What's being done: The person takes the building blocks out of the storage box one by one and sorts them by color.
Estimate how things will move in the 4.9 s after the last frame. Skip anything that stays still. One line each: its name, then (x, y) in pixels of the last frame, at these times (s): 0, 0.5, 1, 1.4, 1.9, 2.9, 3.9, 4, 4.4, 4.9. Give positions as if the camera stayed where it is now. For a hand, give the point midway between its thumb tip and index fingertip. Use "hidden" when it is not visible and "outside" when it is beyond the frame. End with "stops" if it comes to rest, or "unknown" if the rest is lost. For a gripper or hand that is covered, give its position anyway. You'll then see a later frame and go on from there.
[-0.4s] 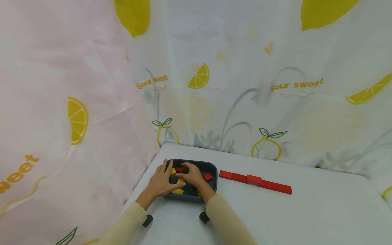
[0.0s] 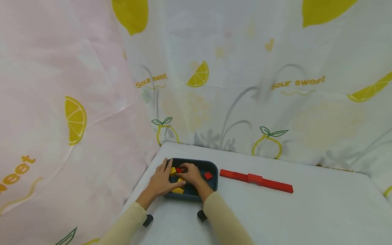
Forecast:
small red cube block: (179, 170) (181, 169) (180, 169) (180, 169) (180, 172) (181, 167) (204, 168) (208, 170) (225, 175) (258, 181)
right hand: (174, 171) (176, 167) (176, 166) (175, 167) (174, 172) (175, 169) (196, 170) (198, 172) (217, 177) (249, 183)

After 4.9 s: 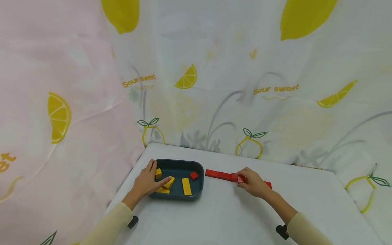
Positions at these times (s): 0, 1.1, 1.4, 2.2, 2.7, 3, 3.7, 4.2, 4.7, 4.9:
small red cube block: (241, 179) (276, 180) (278, 185) (276, 185) stops
right hand: (233, 181) (270, 183) (274, 188) (270, 188) (270, 187) (270, 187) (271, 184) (277, 173) (253, 174) (242, 179)

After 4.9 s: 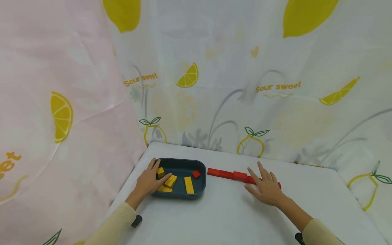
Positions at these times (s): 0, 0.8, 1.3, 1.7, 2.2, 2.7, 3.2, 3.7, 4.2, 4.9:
small red cube block: (197, 174) (197, 174) (197, 174) (197, 174) hidden hidden hidden (183, 178) (181, 177) (181, 173)
right hand: (244, 178) (222, 174) (205, 173) (189, 173) (185, 173) (180, 173) (183, 171) (180, 175) (176, 179) (174, 175)

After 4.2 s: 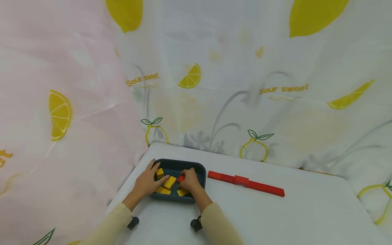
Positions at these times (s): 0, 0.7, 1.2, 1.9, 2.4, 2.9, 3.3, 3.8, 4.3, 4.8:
small red cube block: (181, 179) (181, 174) (180, 175) (181, 175) (180, 176) (180, 175) (178, 174) (183, 170) (217, 172) (262, 183)
right hand: (175, 181) (174, 177) (173, 176) (174, 176) (172, 179) (173, 178) (172, 176) (176, 172) (210, 175) (257, 185)

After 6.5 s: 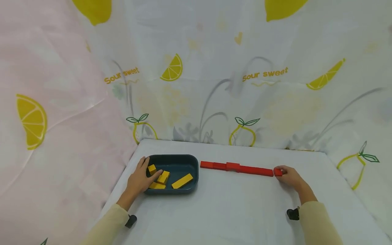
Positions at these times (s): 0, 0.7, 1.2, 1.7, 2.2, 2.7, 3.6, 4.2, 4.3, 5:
right hand: (274, 174) (273, 174) (274, 173) (273, 173) (273, 170) (260, 150) (220, 164) (197, 169) (192, 170) (174, 181)

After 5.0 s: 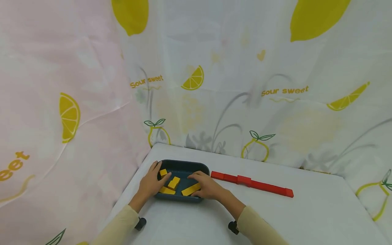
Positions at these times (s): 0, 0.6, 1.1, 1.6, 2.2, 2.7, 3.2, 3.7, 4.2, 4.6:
long yellow block: (192, 189) (190, 190) (188, 189) (182, 184) (181, 184) (178, 183) (179, 178) (183, 175) (200, 170) (215, 172)
right hand: (185, 187) (183, 191) (180, 192) (173, 185) (171, 186) (172, 184) (172, 180) (177, 175) (193, 170) (209, 173)

